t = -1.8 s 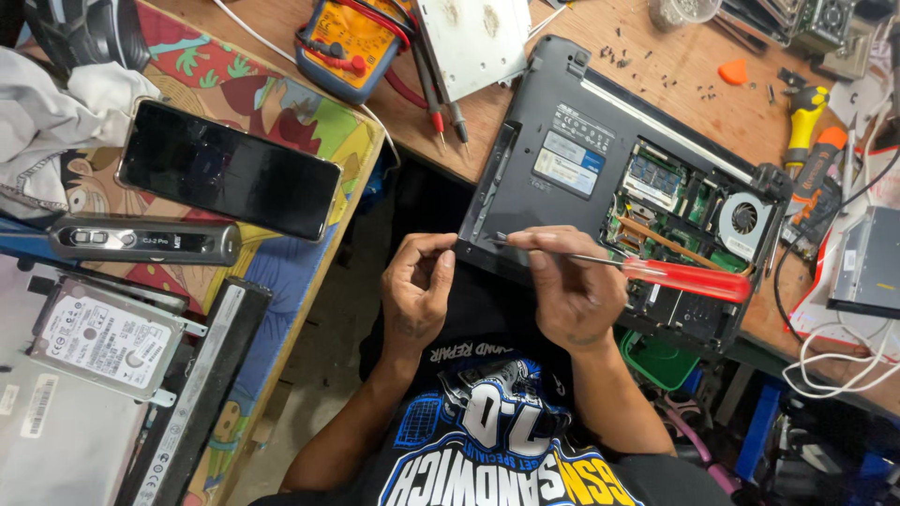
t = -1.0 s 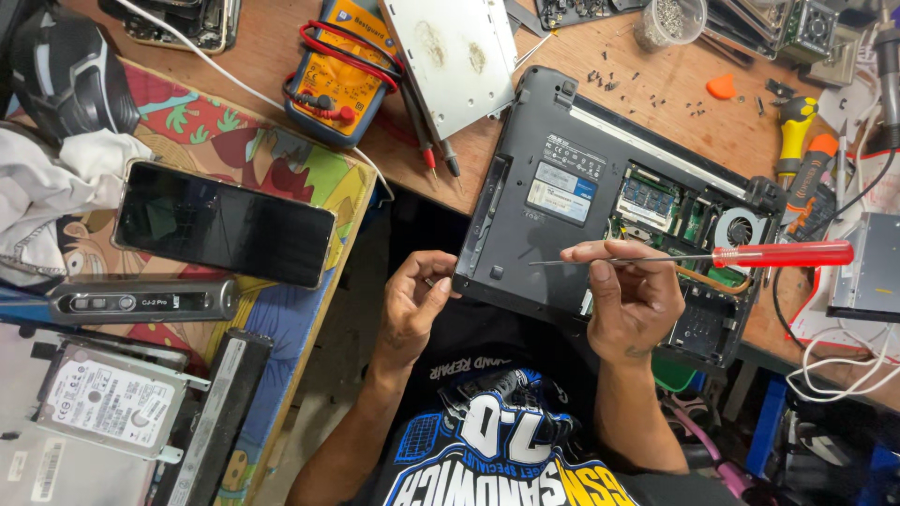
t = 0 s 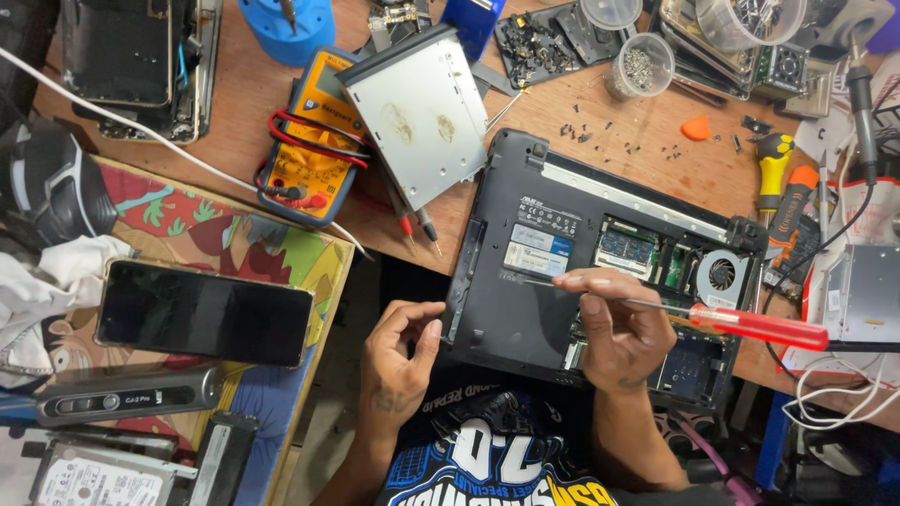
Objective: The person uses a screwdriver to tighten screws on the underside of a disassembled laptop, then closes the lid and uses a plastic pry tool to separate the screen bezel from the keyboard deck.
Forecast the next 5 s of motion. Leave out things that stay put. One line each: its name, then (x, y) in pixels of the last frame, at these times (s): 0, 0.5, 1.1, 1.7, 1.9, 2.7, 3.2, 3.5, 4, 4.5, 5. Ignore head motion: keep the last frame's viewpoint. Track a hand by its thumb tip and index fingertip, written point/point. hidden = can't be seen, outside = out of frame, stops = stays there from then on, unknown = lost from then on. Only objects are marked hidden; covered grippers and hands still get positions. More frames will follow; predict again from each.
red-handled screwdriver: (696, 315) (668, 346) (739, 382) (824, 328) outside outside outside (851, 228) (798, 249) (795, 255) (787, 251)
left hand: (439, 324)/(442, 309) (449, 320)/(447, 301) (485, 301)/(481, 280) (631, 272)/(635, 257) (626, 262)/(631, 252) (636, 257)/(641, 248) (637, 265)/(645, 258) (642, 278)/(650, 269) (672, 421)/(681, 408) (609, 366)/(618, 358) (457, 334)/(445, 321)
right hand: (590, 297)/(596, 283) (565, 314)/(573, 303) (609, 338)/(624, 327) (705, 287)/(716, 276) (786, 272)/(795, 263) (824, 209)/(834, 198) (879, 237)/(884, 235) (826, 286)/(832, 283) (778, 299)/(782, 296) (766, 306)/(772, 303) (795, 336)/(818, 332)

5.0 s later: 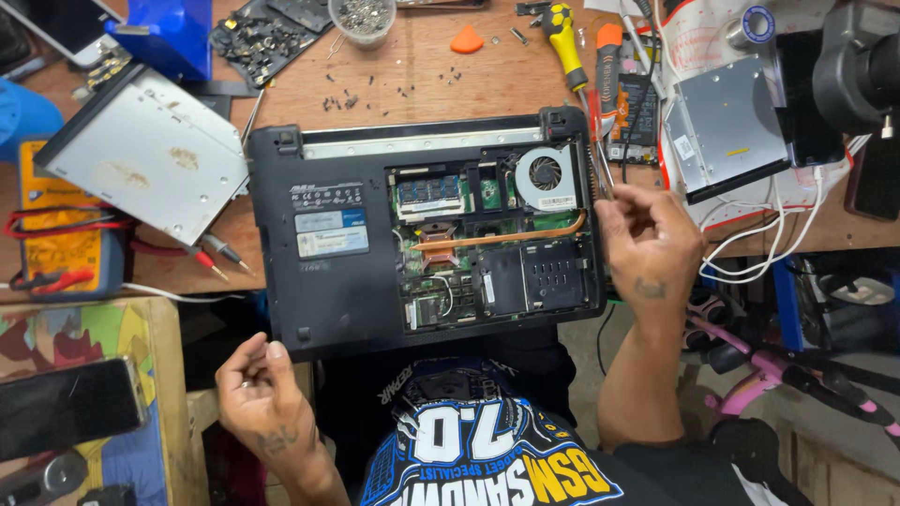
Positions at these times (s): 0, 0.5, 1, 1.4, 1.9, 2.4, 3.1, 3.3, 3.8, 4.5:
black laptop with white keyboard deck: (426, 232) (426, 232) (426, 232) (426, 232) (419, 222) (420, 224) (439, 208) (441, 210) (414, 233) (409, 226)
left hand: (275, 345)/(262, 338) (275, 369)/(276, 351) (279, 363)/(277, 344) (275, 365)/(284, 339) (279, 368)/(276, 333) (283, 359)/(265, 331) (286, 362)/(299, 334) (284, 372)/(297, 344) (249, 405)/(172, 329) (259, 380)/(184, 322)
right hand: (596, 207)/(613, 192) (368, 377)/(361, 355) (304, 393)/(258, 345) (338, 382)/(267, 324) (390, 361)/(384, 338) (390, 361)/(386, 337) (391, 355)/(387, 324) (392, 352)/(384, 313) (377, 367)/(368, 334) (381, 373)/(365, 333)

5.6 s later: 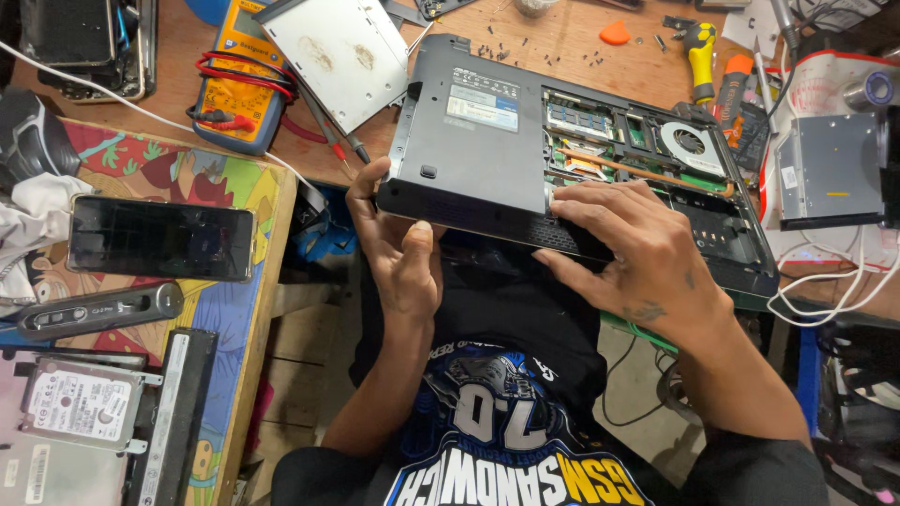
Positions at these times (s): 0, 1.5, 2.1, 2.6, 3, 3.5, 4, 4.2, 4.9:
black laptop with white keyboard deck: (562, 163) (572, 159) (579, 157) (578, 159) (583, 158) (584, 157) (585, 154) (587, 154) (588, 161)
left hand: (427, 231)/(380, 162) (427, 223)/(393, 172) (417, 225)/(384, 187) (404, 217)/(374, 185) (402, 219)/(378, 191) (407, 216)/(380, 189) (406, 216)/(379, 186) (409, 215)/(381, 186) (417, 220)/(392, 186)
right hand: (543, 254)/(557, 205) (481, 248)/(441, 202) (482, 247)/(446, 202) (540, 251)/(515, 201) (609, 273)/(590, 201) (605, 264)/(572, 196) (682, 295)/(644, 215) (674, 283)/(634, 215) (672, 287)/(661, 233)

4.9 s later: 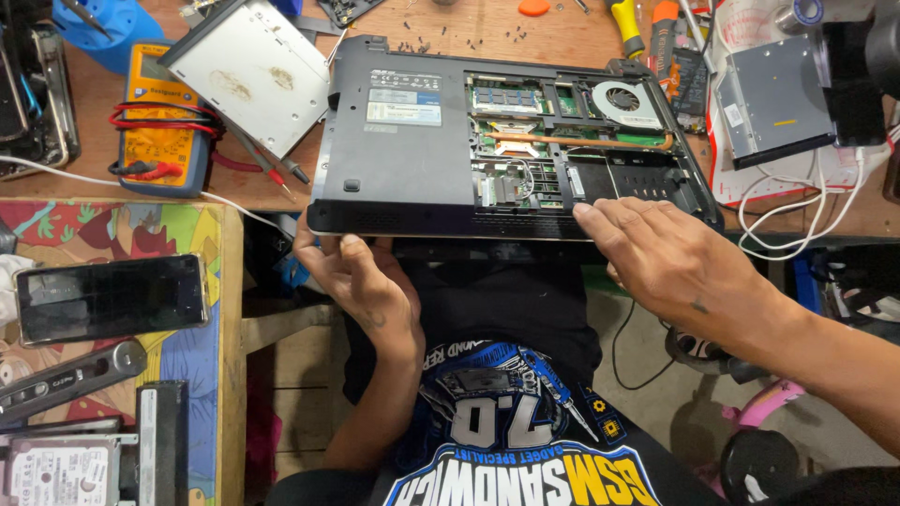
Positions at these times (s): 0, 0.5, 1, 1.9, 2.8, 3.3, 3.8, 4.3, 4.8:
black laptop with white keyboard deck: (503, 145) (500, 144) (503, 148) (499, 160) (494, 161) (492, 158) stops
left hand: (351, 239)/(322, 209) (504, 247)/(476, 205) (500, 257)/(500, 241) (493, 276)/(493, 257) (491, 277)/(493, 253) (489, 275)/(487, 250) (488, 274)/(487, 251) (492, 277)/(492, 261) (494, 276)/(499, 271)
right hand: (616, 253)/(588, 203) (616, 265)/(584, 210) (613, 273)/(587, 216) (571, 277)/(570, 241) (549, 283)/(565, 251) (548, 277)/(562, 245) (528, 278)/(546, 240) (508, 275)/(511, 230) (504, 280)/(487, 216)

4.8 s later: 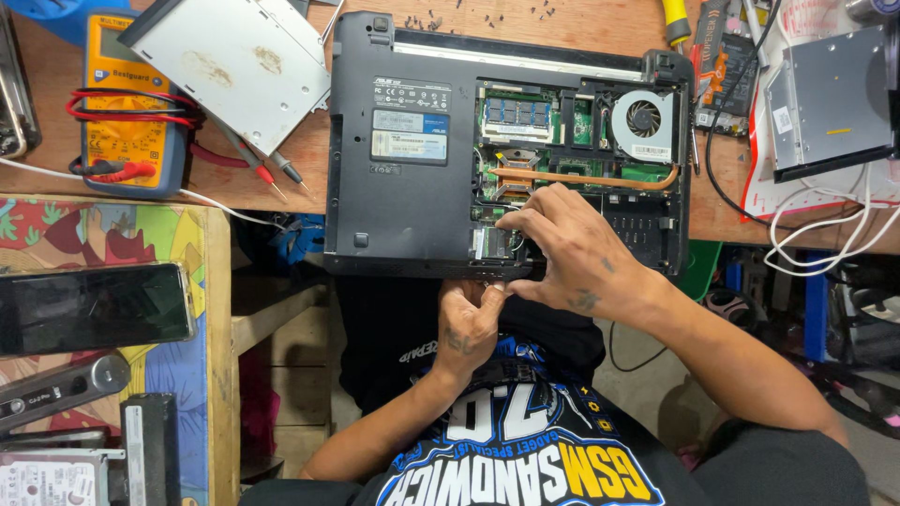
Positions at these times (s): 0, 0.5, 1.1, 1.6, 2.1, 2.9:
left hand: (503, 282)/(509, 276) (501, 282)/(502, 267) (501, 282)/(497, 260) (500, 280)/(499, 265) (501, 282)/(499, 264) (498, 283)/(503, 276)
right hand: (515, 291)/(503, 224) (513, 295)/(502, 221) (519, 294)/(510, 222) (515, 285)/(510, 225) (513, 288)/(506, 226) (512, 285)/(539, 262)

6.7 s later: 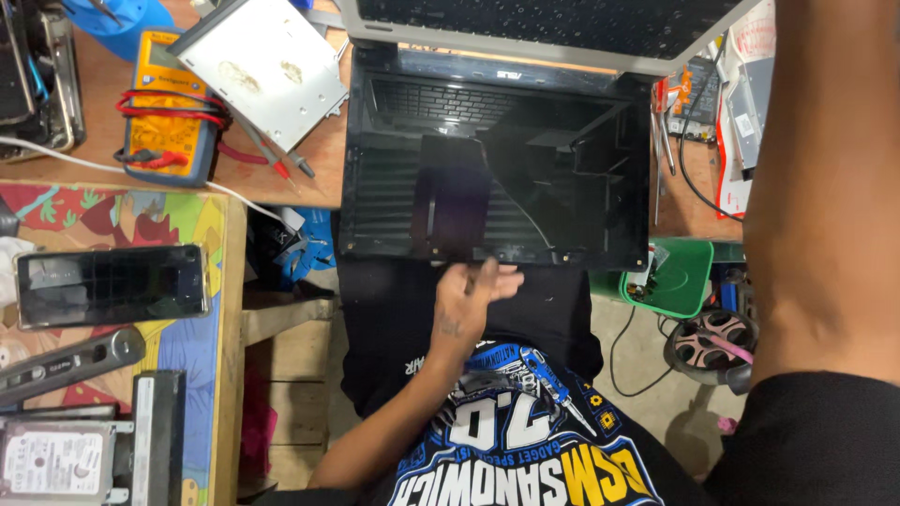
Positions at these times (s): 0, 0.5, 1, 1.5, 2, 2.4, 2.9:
black laptop with white keyboard deck: (506, 77) (532, 97) (546, 169) (484, 147) (454, 135) (444, 172) (420, 157)
left hand: (489, 261)/(500, 264) (486, 281)/(474, 265) (403, 230)/(390, 216) (347, 88)/(341, 110) (318, 33)/(309, 42) (320, 87)/(301, 94) (301, 37)/(274, 69)

